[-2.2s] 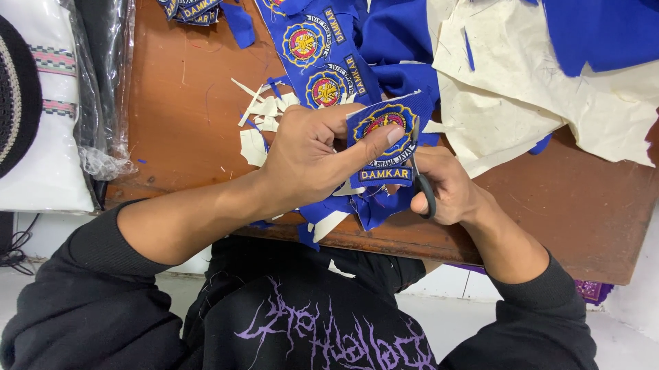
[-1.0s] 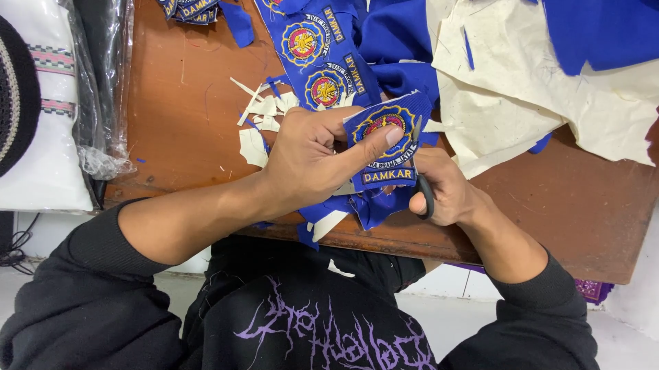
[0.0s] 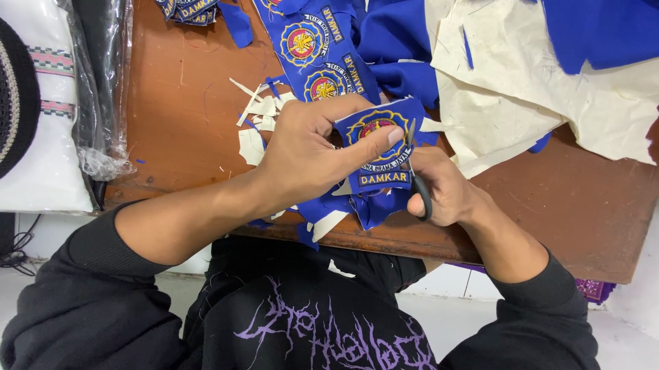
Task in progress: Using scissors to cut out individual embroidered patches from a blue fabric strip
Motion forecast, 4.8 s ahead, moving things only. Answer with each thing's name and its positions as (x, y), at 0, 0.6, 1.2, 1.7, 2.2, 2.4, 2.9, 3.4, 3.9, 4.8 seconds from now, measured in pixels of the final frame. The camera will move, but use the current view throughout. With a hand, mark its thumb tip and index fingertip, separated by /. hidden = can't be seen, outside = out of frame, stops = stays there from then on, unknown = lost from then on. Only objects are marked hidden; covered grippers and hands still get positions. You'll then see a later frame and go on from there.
left hand: (394, 132)/(387, 136) (396, 142)/(388, 143) (395, 138)/(386, 145) (397, 138)/(370, 155) (396, 137)/(358, 158) (395, 134)/(354, 158) (396, 133)/(352, 158) (396, 133)/(358, 159) (395, 135)/(363, 158) (399, 129)/(392, 139)
right hand: (411, 206)/(369, 178) (413, 218)/(371, 182) (414, 213)/(375, 182) (413, 213)/(374, 187) (409, 212)/(375, 184) (409, 211)/(376, 182) (407, 208)/(375, 182) (408, 210)/(376, 182) (407, 207)/(392, 189) (410, 209)/(372, 178)

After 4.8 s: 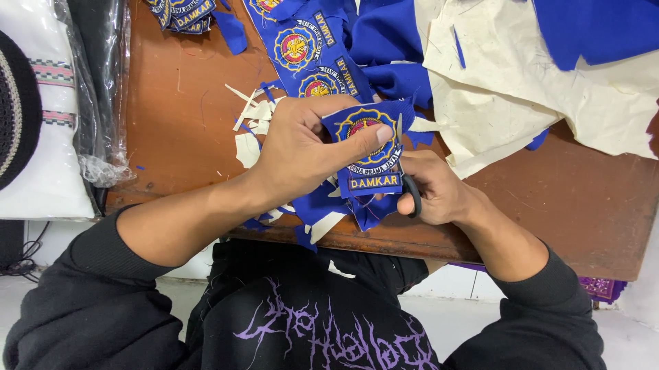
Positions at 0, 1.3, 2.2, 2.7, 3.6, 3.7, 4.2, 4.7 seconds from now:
left hand: (388, 129)/(382, 139) (385, 128)/(369, 149) (385, 123)/(382, 130) (385, 125)/(378, 139) (384, 125)/(375, 141) (384, 124)/(374, 142) (386, 129)/(373, 146) (385, 130)/(374, 148)
right hand: (404, 208)/(368, 179) (403, 206)/(365, 175) (403, 202)/(387, 192) (404, 204)/(385, 191) (401, 205)/(387, 193) (401, 205)/(383, 192) (400, 206)/(380, 187) (400, 206)/(369, 182)

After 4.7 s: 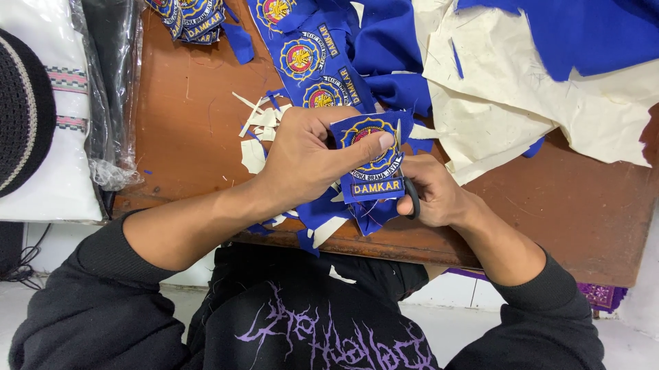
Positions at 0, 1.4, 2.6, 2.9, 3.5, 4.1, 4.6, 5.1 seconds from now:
blue embroidered DAMKAR patch: (370, 154) (370, 158) (376, 169) stops

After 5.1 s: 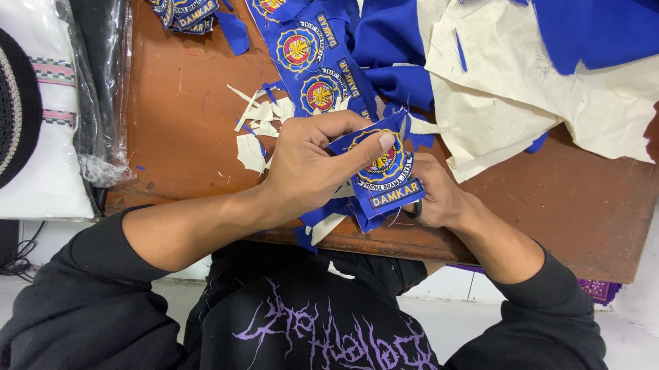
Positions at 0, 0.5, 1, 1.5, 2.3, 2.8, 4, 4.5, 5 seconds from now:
blue embroidered DAMKAR patch: (377, 162) (375, 163) (378, 167) (378, 167) (378, 165) (378, 166) (377, 165) (374, 131) (363, 111)
black-handled scissors: (408, 169) (406, 168) (406, 165) (405, 164) (404, 163) (403, 163) (403, 162) (408, 150) (399, 146)
left hand: (389, 137)/(382, 151) (387, 137)/(376, 154) (389, 139)/(379, 158) (390, 144)/(382, 157) (384, 140)/(389, 139) (384, 140)/(389, 139) (382, 138)/(385, 138) (394, 133)/(388, 108) (382, 106)/(382, 93)
right hand: (396, 201)/(379, 184) (389, 202)/(376, 185) (399, 205)/(378, 183) (396, 201)/(376, 180) (387, 203)/(382, 187) (383, 203)/(382, 189) (391, 204)/(379, 186) (396, 167)/(388, 181) (387, 161)/(384, 185)

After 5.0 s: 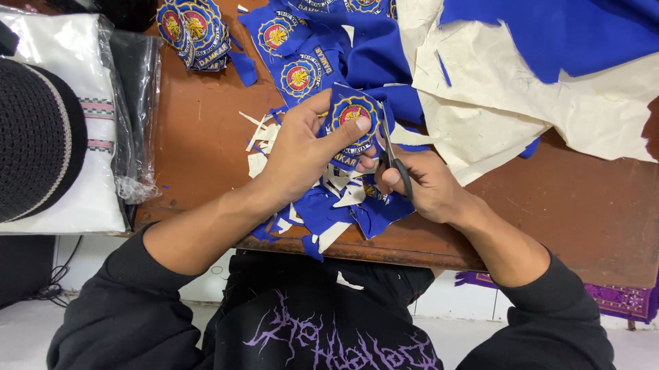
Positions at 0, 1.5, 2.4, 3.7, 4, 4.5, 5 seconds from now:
blue embroidered DAMKAR patch: (353, 125) (350, 114) (330, 98) (349, 120) (347, 119) (349, 123) (349, 126)
black-handled scissors: (390, 155) (394, 154) (375, 149) (387, 155) (386, 157) (384, 162) (381, 165)
left hand: (368, 120)/(370, 109) (366, 114)/(362, 109) (348, 97)/(340, 90) (373, 134)/(366, 143) (370, 127)/(348, 152) (366, 127)/(347, 155) (366, 130)/(350, 160)
right hand: (379, 168)/(380, 192) (399, 176)/(379, 184) (370, 169)/(373, 189) (388, 173)/(384, 199) (385, 174)/(384, 201) (383, 182)/(376, 195) (379, 186)/(377, 195)

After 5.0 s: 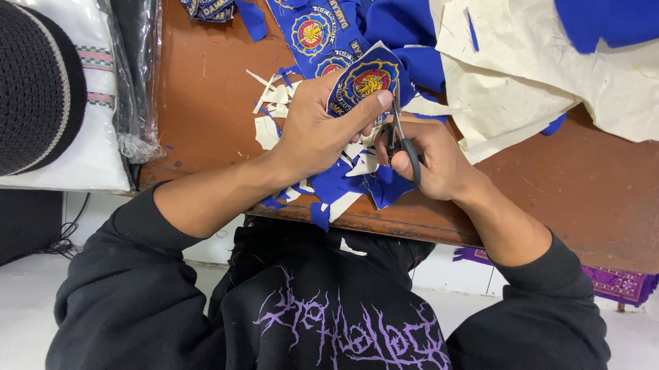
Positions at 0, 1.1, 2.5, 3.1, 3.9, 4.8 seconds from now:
blue embroidered DAMKAR patch: (367, 87) (368, 89) (364, 85) (377, 88) (369, 108) (370, 112)
black-handled scissors: (397, 133) (399, 132) (395, 129) (406, 125) (398, 146) (405, 140)
left hand: (385, 93)/(365, 126) (389, 97)/(365, 134) (388, 89)/(371, 126) (360, 68)/(372, 76) (388, 96)/(388, 100) (383, 104)/(383, 101)
right hand: (394, 154)/(389, 165) (400, 158)/(376, 156) (387, 149)/(374, 166) (403, 152)/(382, 165) (372, 163)/(384, 166) (393, 176)/(383, 175)

